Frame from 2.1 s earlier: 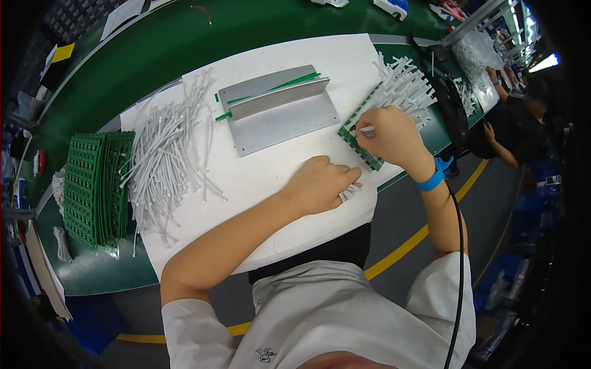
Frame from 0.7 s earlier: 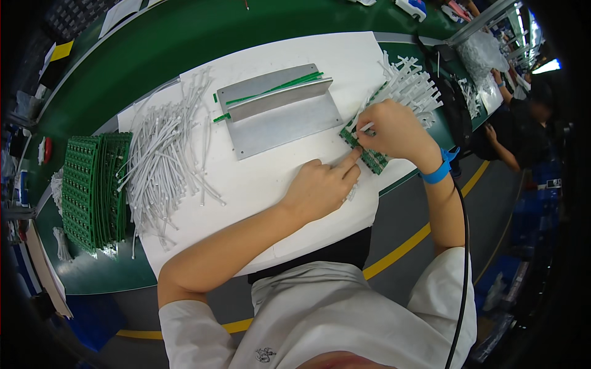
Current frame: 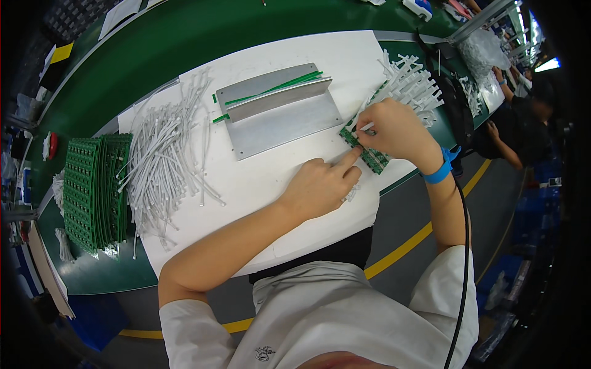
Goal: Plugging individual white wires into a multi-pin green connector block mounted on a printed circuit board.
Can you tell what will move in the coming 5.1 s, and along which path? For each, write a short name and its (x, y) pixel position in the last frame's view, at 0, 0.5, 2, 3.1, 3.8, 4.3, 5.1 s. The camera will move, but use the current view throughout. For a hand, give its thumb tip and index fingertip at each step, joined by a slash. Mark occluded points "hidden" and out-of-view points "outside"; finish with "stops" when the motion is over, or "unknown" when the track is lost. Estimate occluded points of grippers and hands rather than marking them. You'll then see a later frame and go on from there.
bunch of white wires: (353, 192) (351, 194) (339, 163) (341, 165) (344, 167) (317, 143) (329, 147)
left hand: (337, 191)/(346, 176) (338, 192)/(342, 179) (328, 155)/(337, 152) (331, 157)/(334, 153) (330, 159)/(334, 152) (335, 146)/(329, 132) (335, 136)/(337, 153)
right hand: (364, 133)/(364, 129) (362, 133)/(360, 129) (356, 151)/(360, 150) (354, 155)/(357, 149) (352, 161)/(353, 149) (352, 159)/(358, 150) (354, 158)/(357, 157)

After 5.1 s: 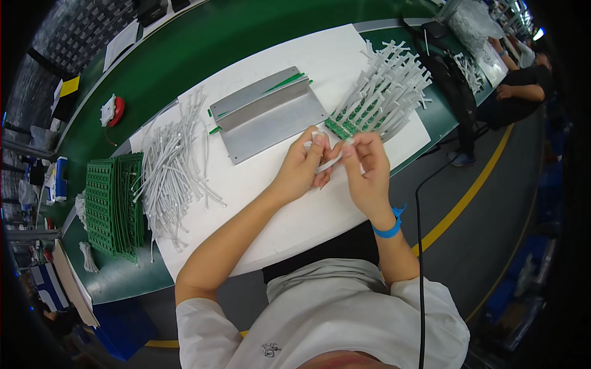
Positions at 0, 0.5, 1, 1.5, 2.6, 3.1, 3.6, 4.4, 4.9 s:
bunch of white wires: (316, 143) (315, 144) (310, 146) (312, 147) (337, 183) (337, 184) (338, 183) (335, 158) (337, 159)
white wire: (332, 161) (356, 160) (345, 148) (363, 140) (358, 121) (356, 121) (358, 119) hidden hidden
left hand: (319, 132)/(326, 148) (329, 140)/(338, 151) (335, 144)/(340, 140) (335, 148)/(331, 139) (343, 176)/(338, 171) (342, 176)/(337, 172) (339, 179)/(339, 170) (335, 155)/(327, 152) (329, 154)/(330, 149)
right hand: (339, 150)/(343, 148) (343, 158)/(346, 152) (350, 150)/(350, 141) (354, 144)/(353, 136) (355, 129)/(356, 124) (354, 129)/(354, 124) (352, 130)/(353, 125) (353, 156)/(355, 148) (351, 157)/(354, 148)

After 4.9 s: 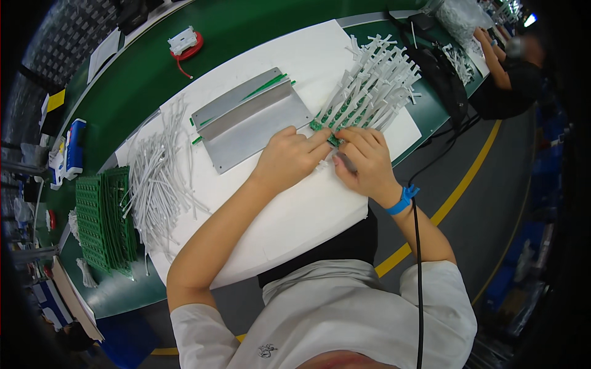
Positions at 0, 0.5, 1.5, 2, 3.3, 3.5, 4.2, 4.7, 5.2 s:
bunch of white wires: (325, 161) (328, 168) (299, 155) (294, 161) (321, 170) (323, 171) (323, 171) (323, 173) (325, 176)
white wire: hidden hidden (323, 155) (348, 133) (351, 126) (352, 125) (353, 123) hidden hidden
left hand: (317, 157)/(318, 152) (318, 159)/(319, 152) (315, 143)/(325, 163) (312, 153)/(300, 150) (321, 172)/(318, 163) (323, 172)/(317, 164) (321, 173)/(316, 165) (323, 168)/(317, 162) (331, 163)/(318, 161)
right hand: (339, 159)/(342, 149) (334, 162)/(340, 150) (317, 163)/(320, 151) (354, 137)/(354, 132) (349, 134)/(351, 128) (350, 133)/(352, 128) (352, 137)/(353, 132) (355, 157)/(356, 150) (348, 160)/(351, 154)

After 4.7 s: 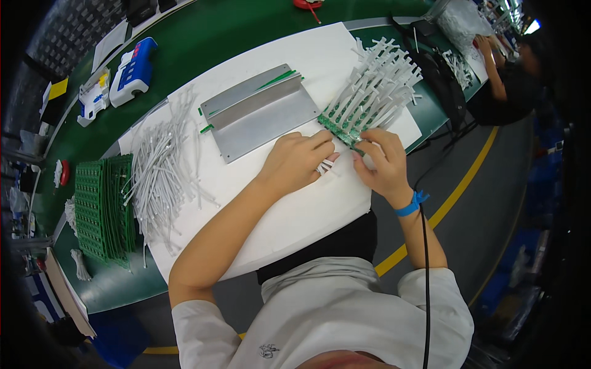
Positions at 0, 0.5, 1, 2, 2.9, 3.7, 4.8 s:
bunch of white wires: (327, 166) (329, 169) (333, 170) (313, 161) (325, 169) (314, 152) (335, 188)
white wire: hidden hidden hidden hidden (352, 154) (358, 152) (361, 131)
left hand: (327, 162)/(322, 156) (335, 157)/(323, 155) (332, 158)/(327, 155) (338, 156)/(325, 154) (350, 173)/(348, 168) (339, 154)/(339, 145) (328, 187)/(339, 178)
right hand: (359, 151)/(360, 144) (352, 155)/(355, 148) (349, 157)/(352, 149) (347, 167)/(352, 154) (367, 144)/(372, 136) (350, 149)/(348, 145) (362, 136)/(361, 133)

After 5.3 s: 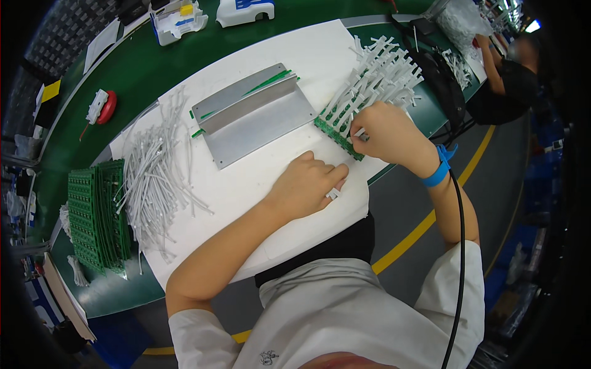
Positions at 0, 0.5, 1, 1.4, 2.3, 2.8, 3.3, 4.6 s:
bunch of white wires: (333, 193) (333, 193) (333, 192) (333, 192) (332, 192) (333, 181) (315, 174) hidden
left hand: (325, 191)/(336, 183) (324, 191)/(336, 183) (326, 190)/(337, 182) (324, 191)/(336, 182) (327, 191)/(334, 182) (331, 182)/(338, 170) (321, 162)/(338, 149) (331, 182)/(348, 150)
right hand: (359, 138)/(359, 135) (361, 138)/(360, 136) (360, 138)/(360, 135) (360, 138)/(361, 135) (358, 139)/(358, 135) (356, 144)/(355, 138) (333, 168)/(339, 150) (372, 149)/(374, 148)

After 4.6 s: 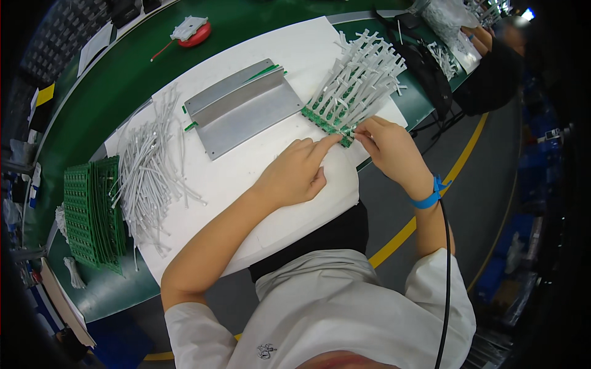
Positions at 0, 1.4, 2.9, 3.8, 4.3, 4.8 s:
bunch of white wires: hidden (316, 141) (305, 141) (304, 142) (310, 147) (313, 147)
white wire: hidden hidden (328, 158) (358, 136) (379, 164) (364, 136)
left hand: (321, 170)/(336, 138) (308, 151)/(322, 130) (317, 145)/(329, 141) (321, 141)/(326, 140) (327, 151)/(330, 149) (329, 151)/(331, 154)
right hand: (360, 136)/(361, 135) (353, 133)/(352, 130) (332, 154)/(330, 152) (362, 136)/(363, 143) (367, 170)/(365, 172) (361, 140)/(361, 136)

